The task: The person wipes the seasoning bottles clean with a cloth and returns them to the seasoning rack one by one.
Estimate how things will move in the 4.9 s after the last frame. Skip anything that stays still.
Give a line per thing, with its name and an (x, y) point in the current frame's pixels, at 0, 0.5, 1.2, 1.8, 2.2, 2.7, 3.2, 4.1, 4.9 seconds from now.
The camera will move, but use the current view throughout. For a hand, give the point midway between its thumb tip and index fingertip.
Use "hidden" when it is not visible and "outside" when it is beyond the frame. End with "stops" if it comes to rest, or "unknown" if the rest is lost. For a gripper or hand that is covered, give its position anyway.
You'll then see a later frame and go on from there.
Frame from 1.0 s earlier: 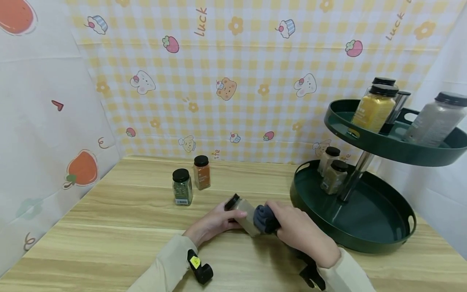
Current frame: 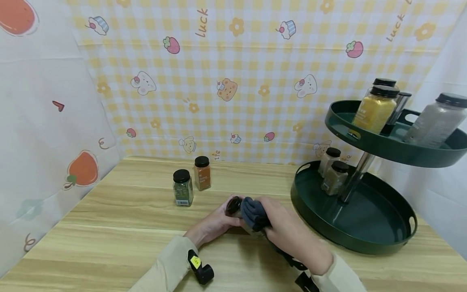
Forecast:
dark blue and green cloth: (254, 214) (269, 222) (255, 216) (259, 218) (258, 218) (258, 217) (260, 217) (254, 215) (252, 215)
right hand: (257, 214) (272, 221) (258, 215) (263, 217) (263, 218) (263, 217) (263, 218) (258, 214) (256, 215)

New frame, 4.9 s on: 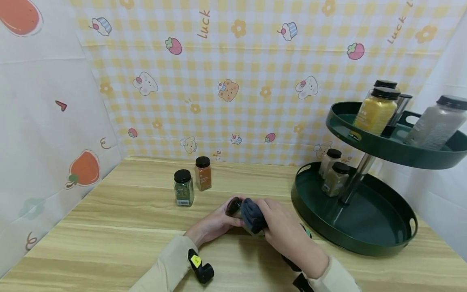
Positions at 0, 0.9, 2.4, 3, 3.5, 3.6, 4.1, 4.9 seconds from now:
dark blue and green cloth: (252, 216) (251, 217) (266, 218) (257, 217) (251, 218) (251, 218) (266, 218) (262, 214)
right hand: (257, 215) (257, 217) (269, 219) (261, 218) (256, 218) (256, 218) (269, 220) (264, 213)

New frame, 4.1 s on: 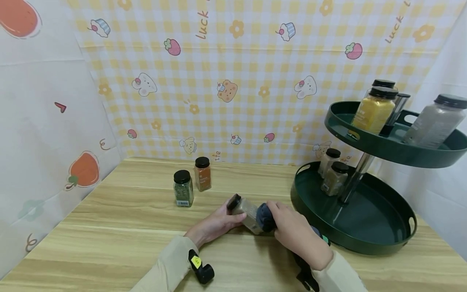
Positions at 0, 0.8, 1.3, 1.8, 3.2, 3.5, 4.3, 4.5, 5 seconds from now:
beige seasoning jar with black lid: (246, 214) (246, 214) (241, 203) (233, 197) stops
dark blue and green cloth: (266, 218) (262, 214) (265, 208) (263, 227) (259, 232) (262, 231) (261, 230) (263, 231) (259, 231)
left hand: (243, 207) (245, 212) (238, 200) (230, 192) (234, 198) stops
right hand: (269, 220) (264, 213) (264, 204) (261, 204) (258, 207) (261, 205) (260, 204) (263, 204) (258, 204)

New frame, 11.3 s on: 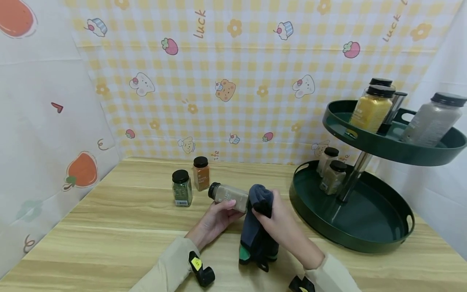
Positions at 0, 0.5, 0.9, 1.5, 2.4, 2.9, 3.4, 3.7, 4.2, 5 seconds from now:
beige seasoning jar with black lid: (228, 197) (230, 197) (230, 197) (232, 198) (227, 195) (226, 195) (231, 186) (250, 183) (310, 190) (325, 201)
dark blue and green cloth: (256, 227) (258, 225) (260, 224) (268, 206) (269, 222) (273, 218) stops
left hand: (234, 199) (235, 200) (234, 200) (233, 200) (227, 193) (225, 193) (233, 184) (252, 182) (312, 191) (320, 205)
right hand: (256, 203) (257, 200) (259, 199) (270, 193) (273, 202) (288, 199) unknown

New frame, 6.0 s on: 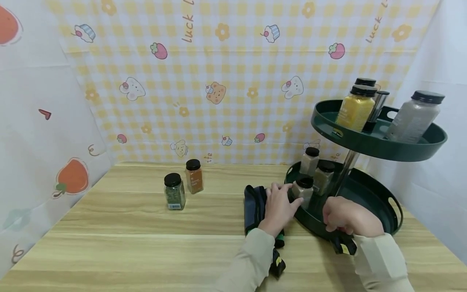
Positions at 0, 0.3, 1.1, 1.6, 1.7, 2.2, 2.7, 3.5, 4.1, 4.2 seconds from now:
dark blue and green cloth: (256, 208) (256, 208) (256, 208) (256, 208) (256, 208) (253, 221) (258, 223) (252, 206) (246, 198) (246, 199)
green herb jar with black lid: (174, 191) (174, 191) (174, 191) (174, 191) (174, 191) (170, 193) (171, 192) (204, 197) (227, 209) (228, 210)
left hand: (297, 192) (297, 194) (216, 167) (177, 169) (172, 172) (176, 186) (179, 189) (217, 205) (243, 214) (243, 214)
right hand: (327, 229) (328, 229) (313, 221) (250, 203) (245, 208) (258, 215) (267, 204) (263, 203) (256, 199) (256, 201)

